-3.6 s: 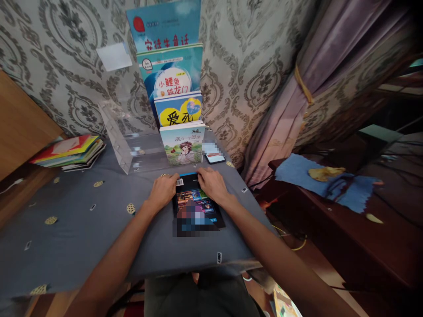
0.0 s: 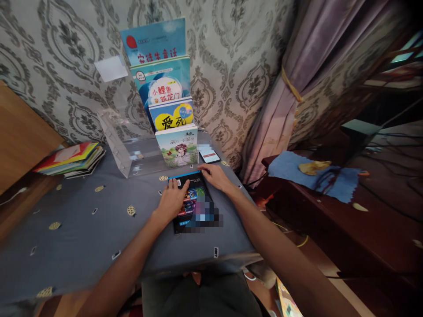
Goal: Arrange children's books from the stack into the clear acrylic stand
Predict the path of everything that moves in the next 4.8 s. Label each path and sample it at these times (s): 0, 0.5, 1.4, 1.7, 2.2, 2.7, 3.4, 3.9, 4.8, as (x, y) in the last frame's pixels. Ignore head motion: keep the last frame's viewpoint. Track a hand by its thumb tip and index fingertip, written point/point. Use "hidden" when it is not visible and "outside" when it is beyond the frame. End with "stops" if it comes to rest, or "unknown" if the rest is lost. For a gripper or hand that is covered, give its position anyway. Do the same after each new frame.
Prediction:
blue and black Earth book: (192, 199) (187, 198) (183, 198) (182, 198) (182, 199) (182, 199) (181, 199) (184, 197) (186, 198)
left hand: (180, 200)/(188, 180) (176, 196)/(186, 180) (186, 188)/(200, 179) (185, 189)/(200, 179) (183, 198)/(201, 188) (180, 207)/(201, 200) (190, 233)/(200, 223) (193, 227)/(205, 216) (207, 216)/(208, 206)
right hand: (203, 171)/(195, 168) (201, 171)/(195, 169) (202, 171)/(196, 169) (201, 172)/(195, 170) (202, 171)/(195, 169) (202, 171)/(195, 169) (202, 171)/(195, 168) (198, 173)/(192, 171) (187, 181)/(180, 174)

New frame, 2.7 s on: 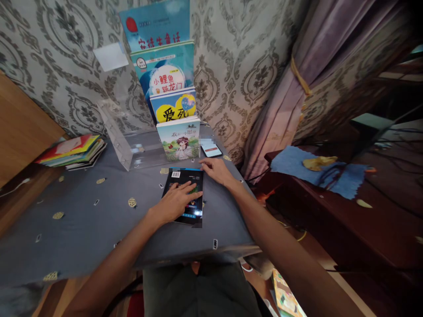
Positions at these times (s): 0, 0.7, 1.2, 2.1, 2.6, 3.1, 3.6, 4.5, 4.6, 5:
left hand: (181, 200)/(202, 194) (191, 226)/(201, 216) (194, 219)/(205, 209) (208, 209)/(209, 199) (196, 230)/(205, 205) (208, 222)/(206, 196) (211, 210)/(206, 191) (201, 201)/(204, 191) (202, 197)/(205, 188) (204, 194)/(215, 190)
right hand: (203, 165)/(196, 163) (204, 165)/(196, 162) (199, 167)/(193, 165) (188, 175)/(181, 168) (188, 174)/(182, 169) (191, 173)/(185, 167) (198, 165)/(192, 162) (211, 177)/(202, 176) stops

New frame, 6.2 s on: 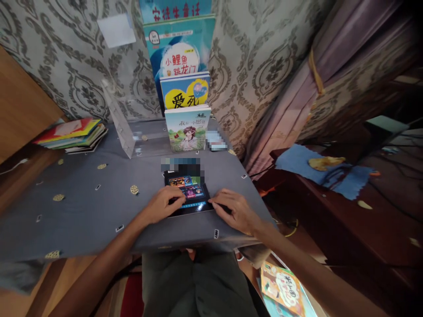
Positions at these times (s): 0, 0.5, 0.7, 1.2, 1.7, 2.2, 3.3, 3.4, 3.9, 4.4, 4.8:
blue and black Earth book: (186, 187) (187, 185) (186, 185) (186, 186) (185, 185) (183, 184) (185, 184) (185, 183) (185, 182) (178, 186) (173, 188)
left hand: (185, 198)/(186, 204) (176, 190)/(177, 182) (177, 189)/(179, 182) (176, 189)/(179, 181) (176, 189)/(178, 180) (173, 184)/(170, 172) (191, 185)/(192, 180) (189, 184)/(190, 184) (172, 174)/(169, 169) (173, 174)/(171, 166) (189, 183)/(182, 173)
right hand: (213, 202)/(208, 205) (158, 177)/(155, 175) (167, 172)/(162, 171) (194, 170)/(185, 166) (207, 207)/(193, 206) (195, 187)/(188, 179) (202, 177)/(195, 174) (200, 176)/(197, 179) (203, 176)/(197, 176) (199, 180)/(194, 181) (202, 166)/(198, 164)

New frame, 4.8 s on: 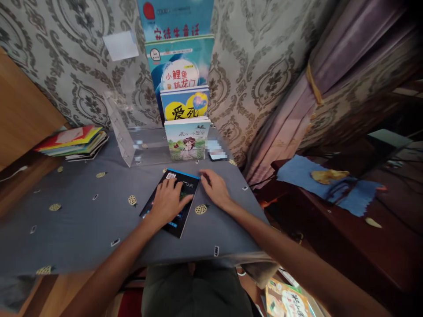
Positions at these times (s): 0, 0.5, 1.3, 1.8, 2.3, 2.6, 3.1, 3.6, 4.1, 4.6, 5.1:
blue and black Earth book: (172, 199) (166, 193) (166, 193) (167, 197) (159, 196) (159, 196) (160, 195) (158, 199) (162, 192) (160, 196) (167, 194)
left hand: (188, 194)/(181, 184) (188, 199)/(184, 190) (187, 196)/(186, 193) (155, 204)/(161, 198) (156, 227)/(159, 211) (158, 226)/(161, 213) (155, 219)/(160, 213) (155, 222)/(160, 216) (154, 190)/(155, 182) (155, 178)/(154, 177) (162, 177)/(161, 173)
right hand: (202, 178)/(197, 174) (202, 175)/(197, 172) (205, 174)/(197, 169) (196, 187)/(190, 184) (187, 185)/(181, 181) (188, 186)/(182, 181) (188, 188)/(181, 185) (166, 228)/(160, 228) (174, 189)/(174, 178) (177, 189)/(175, 177) (185, 181)/(183, 169)

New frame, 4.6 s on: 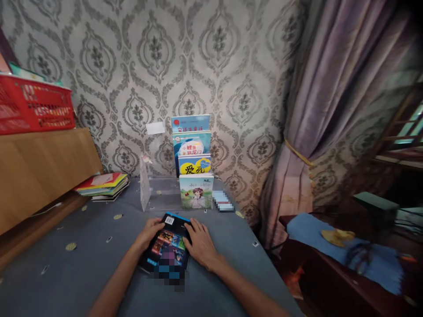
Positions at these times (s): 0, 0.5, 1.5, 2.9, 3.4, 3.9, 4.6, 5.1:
blue and black Earth book: (169, 244) (175, 242) (183, 216) (175, 220) (177, 225) (178, 222) (187, 224) (194, 241)
left hand: (166, 223)/(165, 222) (173, 222)/(172, 219) (170, 209)/(170, 202) (176, 222)/(170, 213) (177, 225)/(171, 213) (177, 227)/(171, 216) (176, 225)/(177, 217) (181, 232)/(185, 229)
right hand: (185, 238)/(184, 225) (194, 230)/(191, 217) (194, 226)/(192, 227) (199, 226)/(193, 214) (201, 229)/(196, 210) (202, 228)/(199, 208) (205, 223)/(199, 211) (210, 237)/(195, 230)

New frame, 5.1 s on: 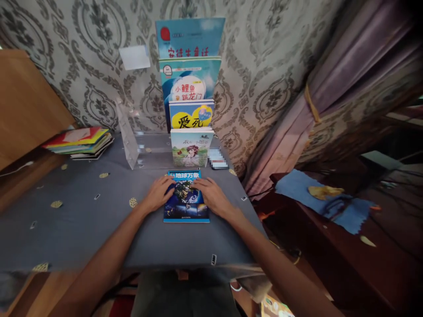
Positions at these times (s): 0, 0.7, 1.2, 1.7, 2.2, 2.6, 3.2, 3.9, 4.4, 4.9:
left hand: (172, 188)/(176, 185) (172, 186)/(174, 177) (162, 179)/(167, 166) (164, 178)/(172, 169) (164, 176)/(172, 169) (163, 173)/(170, 167) (166, 174)/(173, 169) (190, 175)/(199, 172) (191, 179)/(203, 174) (195, 205)/(209, 203)
right hand: (201, 192)/(187, 186) (198, 178)/(192, 172) (201, 171)/(197, 160) (202, 170)/(198, 160) (202, 170)/(198, 161) (202, 170)/(197, 162) (202, 170)/(197, 162) (204, 166)/(201, 158) (203, 165)/(200, 158) (202, 167)/(198, 161)

